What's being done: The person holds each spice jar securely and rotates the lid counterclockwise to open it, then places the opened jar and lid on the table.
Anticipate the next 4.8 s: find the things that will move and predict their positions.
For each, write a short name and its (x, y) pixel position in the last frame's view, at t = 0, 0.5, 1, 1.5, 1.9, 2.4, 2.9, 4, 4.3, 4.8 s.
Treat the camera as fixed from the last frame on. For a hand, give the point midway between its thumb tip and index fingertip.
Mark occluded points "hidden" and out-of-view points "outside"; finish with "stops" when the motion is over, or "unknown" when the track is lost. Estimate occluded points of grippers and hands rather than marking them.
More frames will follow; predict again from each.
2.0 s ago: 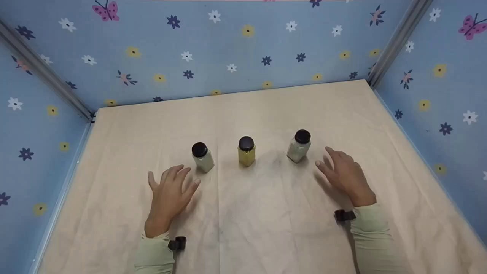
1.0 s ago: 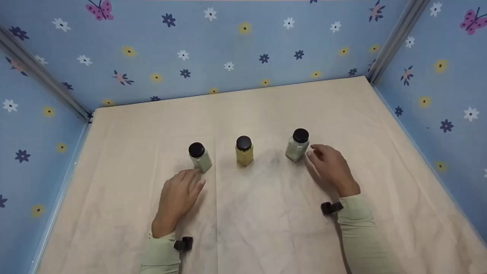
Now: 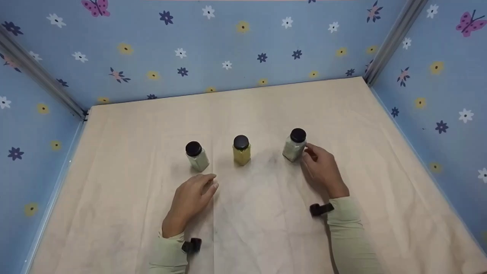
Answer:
left hand: (211, 177) (227, 177) (243, 173) (260, 168) (264, 165) (269, 160) (275, 150) (282, 137) (284, 135) (285, 133)

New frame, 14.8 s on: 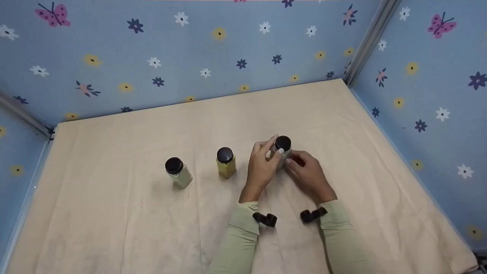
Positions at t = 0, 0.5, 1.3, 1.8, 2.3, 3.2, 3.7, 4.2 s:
black round jar lid: (283, 142) (283, 143) (283, 143) (283, 141) (276, 140) (273, 153) (274, 159) (273, 164)
left hand: (274, 138) (274, 141) (275, 139) (275, 138) (269, 137) (267, 150) (267, 157) (267, 162)

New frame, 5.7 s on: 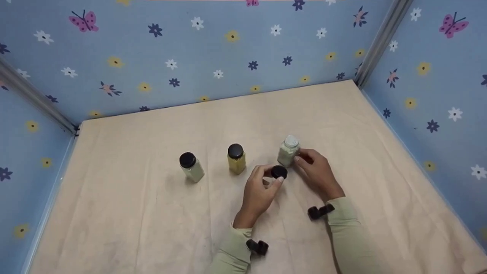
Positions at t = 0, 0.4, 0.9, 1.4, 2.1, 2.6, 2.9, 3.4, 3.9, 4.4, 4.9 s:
black round jar lid: (279, 172) (280, 174) (284, 181) (285, 191) (283, 192) (284, 194) (285, 193) (288, 194) stops
left hand: (274, 169) (274, 170) (278, 178) (280, 187) (279, 188) (282, 188) (283, 187) (286, 189) (288, 189) (286, 189) (284, 186)

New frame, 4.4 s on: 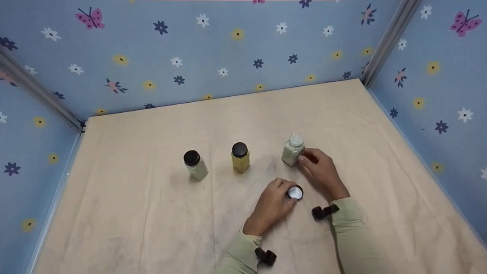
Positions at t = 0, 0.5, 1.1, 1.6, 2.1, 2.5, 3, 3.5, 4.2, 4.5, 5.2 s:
left hand: (290, 188) (288, 186) (275, 177) (257, 169) (246, 161) (241, 160) (236, 160) (232, 159) (231, 159) (228, 155) (222, 150)
right hand: (295, 150) (295, 150) (297, 152) (300, 154) (294, 155) (274, 160) (255, 158) (245, 155) stops

